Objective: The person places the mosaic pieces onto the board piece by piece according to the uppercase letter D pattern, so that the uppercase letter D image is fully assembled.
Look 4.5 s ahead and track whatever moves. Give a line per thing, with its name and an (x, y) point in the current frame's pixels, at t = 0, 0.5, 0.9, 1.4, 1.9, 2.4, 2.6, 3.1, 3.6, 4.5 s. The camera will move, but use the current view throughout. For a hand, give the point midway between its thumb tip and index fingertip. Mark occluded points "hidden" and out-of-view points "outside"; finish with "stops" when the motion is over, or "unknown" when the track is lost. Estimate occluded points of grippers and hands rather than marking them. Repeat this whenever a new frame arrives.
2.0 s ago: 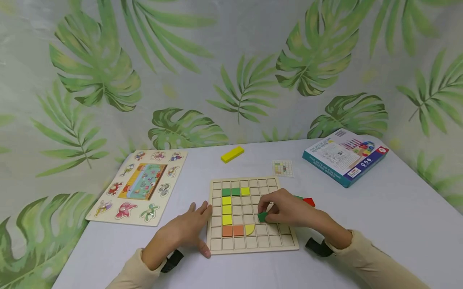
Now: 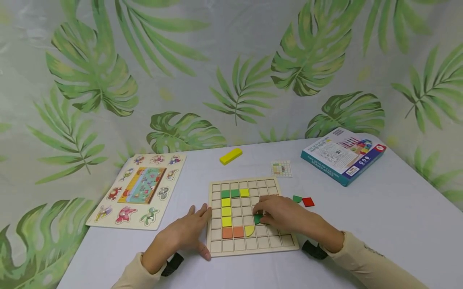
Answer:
red square tile: (308, 202) (308, 202) (308, 202) (308, 202) (307, 201) (294, 199) (284, 199) (262, 204) (255, 208) (256, 209)
right hand: (259, 218) (263, 216) (275, 208) (301, 204) (307, 202) (295, 201) (284, 201) (264, 206) (258, 211) (262, 209)

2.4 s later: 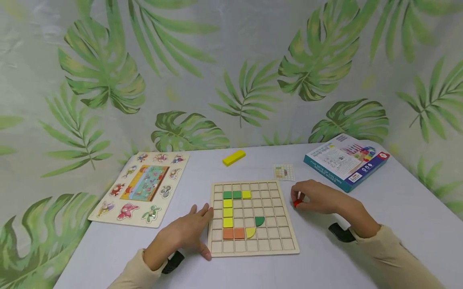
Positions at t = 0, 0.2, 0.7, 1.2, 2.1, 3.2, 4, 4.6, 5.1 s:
red square tile: (297, 202) (286, 202) (264, 206) (257, 210) stops
green quarter-circle tile: hidden hidden hidden hidden hidden (298, 202) (296, 199) (279, 200) (256, 201)
right hand: (297, 205) (286, 204) (266, 208) (259, 213) (263, 212) (297, 205) (295, 198) (278, 195) (258, 198)

